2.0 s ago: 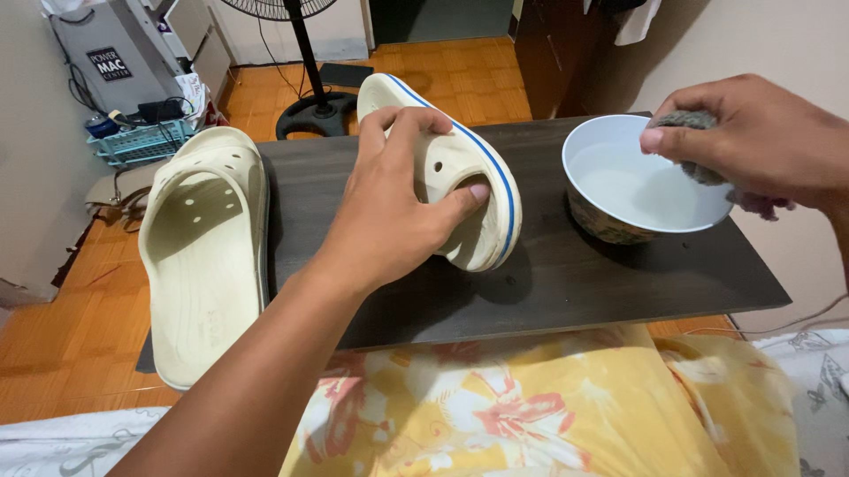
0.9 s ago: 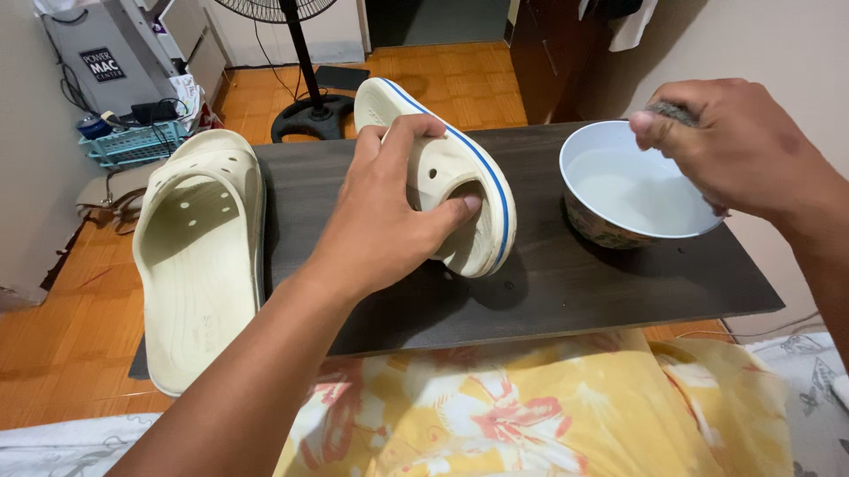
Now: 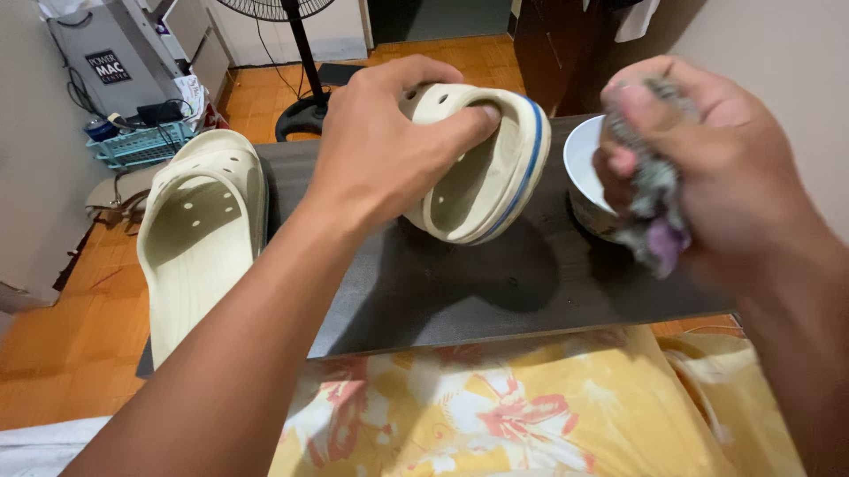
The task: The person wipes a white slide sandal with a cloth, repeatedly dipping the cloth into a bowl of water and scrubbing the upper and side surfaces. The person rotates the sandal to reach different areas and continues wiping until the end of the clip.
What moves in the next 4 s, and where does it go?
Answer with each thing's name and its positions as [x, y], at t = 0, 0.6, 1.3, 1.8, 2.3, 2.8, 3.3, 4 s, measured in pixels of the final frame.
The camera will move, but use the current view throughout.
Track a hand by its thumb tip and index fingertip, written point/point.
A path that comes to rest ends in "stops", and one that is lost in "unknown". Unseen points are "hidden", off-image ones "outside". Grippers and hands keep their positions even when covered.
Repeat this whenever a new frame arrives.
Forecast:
cream slide sandal with blue stripe: [462, 156] [477, 163] [443, 158] [428, 175] [430, 154] [437, 143] [440, 159] [428, 151]
gray and purple cloth: [653, 179] [585, 162] [583, 181] [584, 205] [587, 207] [614, 196] [591, 190] [573, 197]
left hand: [481, 123]/[452, 87] [501, 120]/[469, 100] [485, 111]/[448, 101] [502, 139]/[452, 61] [534, 257]/[511, 146] [539, 177]/[530, 118] [536, 190]/[527, 133] [507, 191]/[488, 138]
right hand: [635, 93]/[626, 117] [548, 77]/[556, 94] [552, 77]/[529, 77] [549, 134]/[523, 121] [562, 135]/[535, 121] [608, 106]/[583, 107] [566, 104]/[563, 121] [545, 113]/[546, 135]

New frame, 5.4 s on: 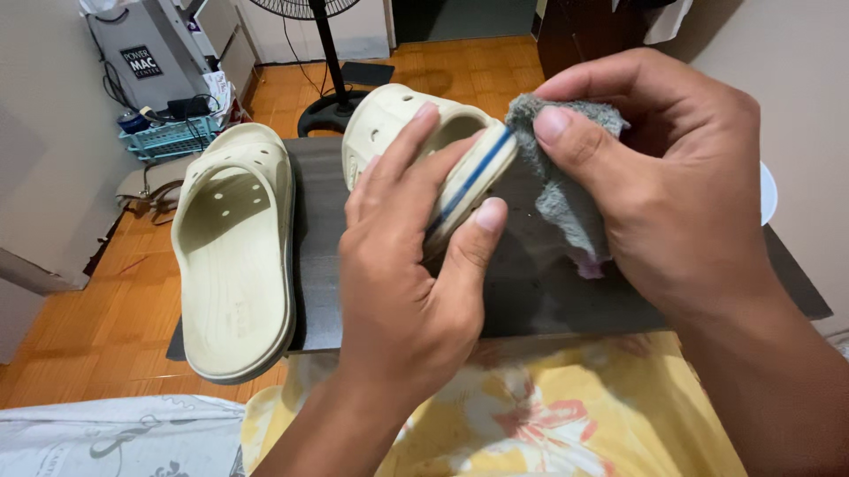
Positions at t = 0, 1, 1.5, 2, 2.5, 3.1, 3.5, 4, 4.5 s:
cream slide sandal with blue stripe: [424, 156] [439, 152] [444, 153] [445, 149] [441, 143] [432, 145] stops
gray and purple cloth: [568, 183] [595, 159] [580, 176] [597, 150] [594, 145] [569, 170] [577, 156] [578, 151] [558, 175]
left hand: [494, 206]/[471, 152] [512, 209]/[503, 172] [514, 207]/[510, 167] [518, 200]/[512, 163] [512, 196]/[507, 159] [502, 200]/[490, 144] [495, 204]/[475, 150] [506, 193]/[485, 137] [502, 194]/[488, 152]
right hand: [548, 120]/[548, 106] [540, 148]/[534, 130] [534, 162]/[537, 138] [532, 124]/[533, 99] [534, 134]/[538, 114] [524, 129]/[523, 111] [508, 112]/[510, 91] [525, 111]/[530, 100] [518, 137]/[522, 123]

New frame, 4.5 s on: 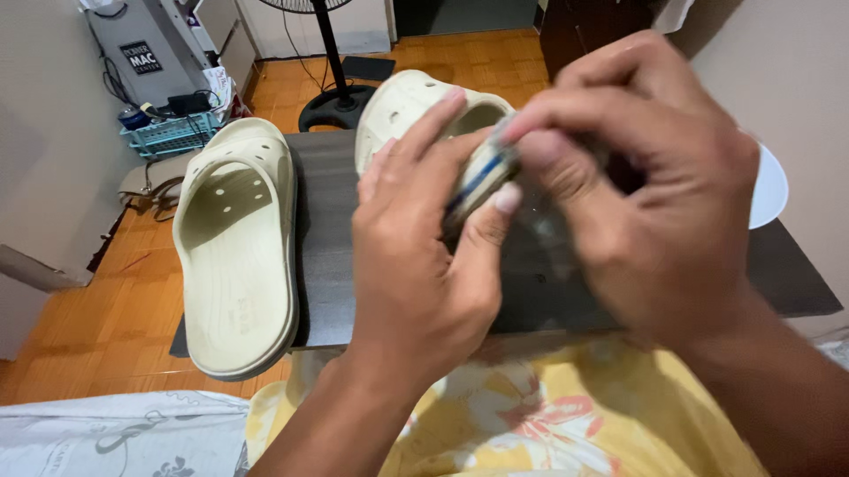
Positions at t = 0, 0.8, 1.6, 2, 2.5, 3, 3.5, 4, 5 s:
cream slide sandal with blue stripe: [434, 140] [426, 132] [412, 122] [405, 126] [404, 130] [393, 131] [394, 135] [401, 135] [403, 126]
gray and purple cloth: [564, 172] [553, 174] [525, 152] [526, 135] [523, 144] [508, 154] [512, 154] [511, 140] [508, 154]
left hand: [506, 191]/[492, 149] [495, 182]/[473, 130] [471, 150]/[445, 110] [458, 161]/[432, 108] [456, 164]/[430, 107] [439, 162]/[418, 114] [440, 175]/[418, 120] [436, 170]/[416, 123] [448, 150]/[421, 105]
right hand: [523, 133]/[527, 119] [524, 138]/[530, 123] [480, 102]/[486, 82] [494, 82]/[487, 68] [489, 66]/[488, 64] [490, 98]/[488, 100] [492, 90]/[486, 90] [463, 69]/[463, 68] [494, 111]/[485, 70]

